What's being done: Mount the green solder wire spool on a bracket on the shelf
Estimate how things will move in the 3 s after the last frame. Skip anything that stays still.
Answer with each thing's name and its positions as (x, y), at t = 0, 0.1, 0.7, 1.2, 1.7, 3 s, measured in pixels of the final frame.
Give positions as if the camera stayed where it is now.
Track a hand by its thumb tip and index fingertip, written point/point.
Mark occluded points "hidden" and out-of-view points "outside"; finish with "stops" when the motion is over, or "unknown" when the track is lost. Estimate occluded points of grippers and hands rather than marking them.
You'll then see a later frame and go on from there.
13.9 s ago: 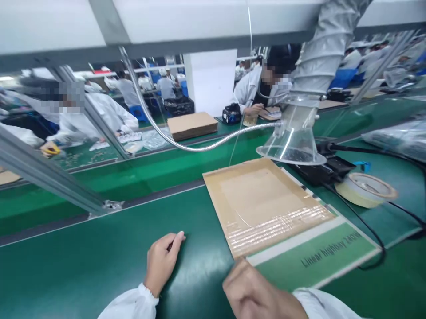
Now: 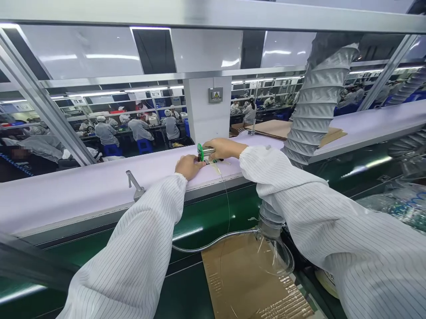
green solder wire spool: (206, 152) (206, 152) (206, 147) (218, 139) (279, 138) (233, 299)
black metal spool bracket: (208, 160) (208, 160) (204, 154) (212, 148) (267, 149) (227, 314)
silver metal axle rod: hidden hidden hidden (211, 142) (272, 142) (228, 309)
left hand: (205, 162)/(199, 161) (205, 162)/(199, 161) (202, 158)/(198, 155) (197, 163)/(195, 141) (214, 157)/(211, 155) (205, 306)/(209, 309)
right hand: (211, 160)/(203, 151) (211, 160)/(203, 150) (209, 155)/(203, 147) (221, 146)/(214, 138) (276, 146)/(267, 132) (240, 291)/(222, 288)

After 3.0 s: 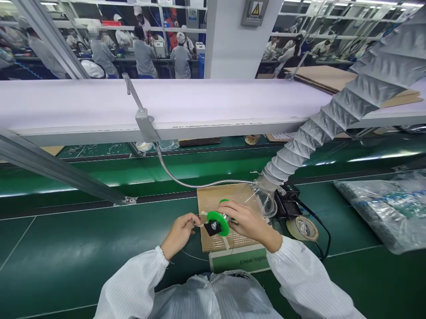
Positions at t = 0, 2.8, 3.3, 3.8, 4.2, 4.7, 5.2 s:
green solder wire spool: (220, 221) (225, 218) (232, 222) (237, 224) (235, 220) (233, 209) (228, 210)
black metal spool bracket: (213, 228) (220, 222) (227, 226) (229, 223) (231, 222) (232, 216) (225, 217)
left hand: (196, 220)/(198, 223) (211, 227)/(210, 227) (216, 223)/(217, 214) (230, 226)/(232, 220) (226, 223)/(226, 220) (226, 214)/(227, 208) (224, 216)/(224, 209)
right hand: (227, 217)/(212, 213) (232, 224)/(228, 220) (235, 235)/(238, 213) (233, 228)/(236, 227) unknown

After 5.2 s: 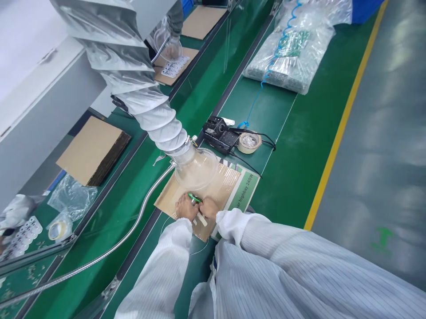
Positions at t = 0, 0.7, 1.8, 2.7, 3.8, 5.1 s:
green solder wire spool: (192, 198) (186, 195) (174, 236) (159, 257) (148, 286) (148, 286)
black metal spool bracket: (198, 201) (196, 209) (198, 219) (212, 196) (208, 233) (193, 240)
silver metal axle rod: hidden hidden (187, 213) (187, 213) (191, 237) hidden
left hand: (196, 203)/(191, 197) (193, 199)/(192, 200) (184, 227)/(181, 227) (165, 249)/(162, 250) (172, 251)/(175, 247) (193, 244)/(197, 248)
right hand: (195, 205)/(199, 206) (202, 204)/(198, 205) (200, 209)/(195, 209) (212, 189)/(211, 188) (206, 233)/(210, 229) (198, 242)/(202, 238)

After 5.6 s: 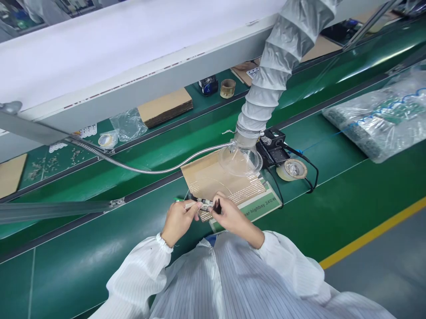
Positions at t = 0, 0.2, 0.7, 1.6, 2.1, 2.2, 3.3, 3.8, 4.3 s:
black metal spool bracket: (208, 206) (205, 210) (227, 195) (244, 207) (239, 199) (236, 199) (217, 201) (224, 192) (222, 217)
silver metal axle rod: hidden hidden hidden hidden (196, 198) (193, 191) (187, 189) (187, 188) (184, 192)
scrap of beige masking tape: hidden hidden hidden hidden hidden hidden (205, 207) (208, 195) (209, 190)
left hand: (201, 202)/(197, 219) (192, 202)/(190, 216) (178, 211)/(182, 212) (220, 236)/(216, 233) (195, 206)/(194, 207) (194, 204)/(194, 205) (208, 203)/(209, 197) (201, 201)/(205, 200) (204, 191)/(206, 194)
right hand: (211, 211)/(215, 210) (218, 221)/(215, 220) (226, 200)/(237, 202) (243, 209)/(251, 216) (239, 202)/(245, 207) (237, 202)/(244, 207) (226, 192)/(229, 197) (231, 191)/(237, 194) (217, 229)/(223, 228)

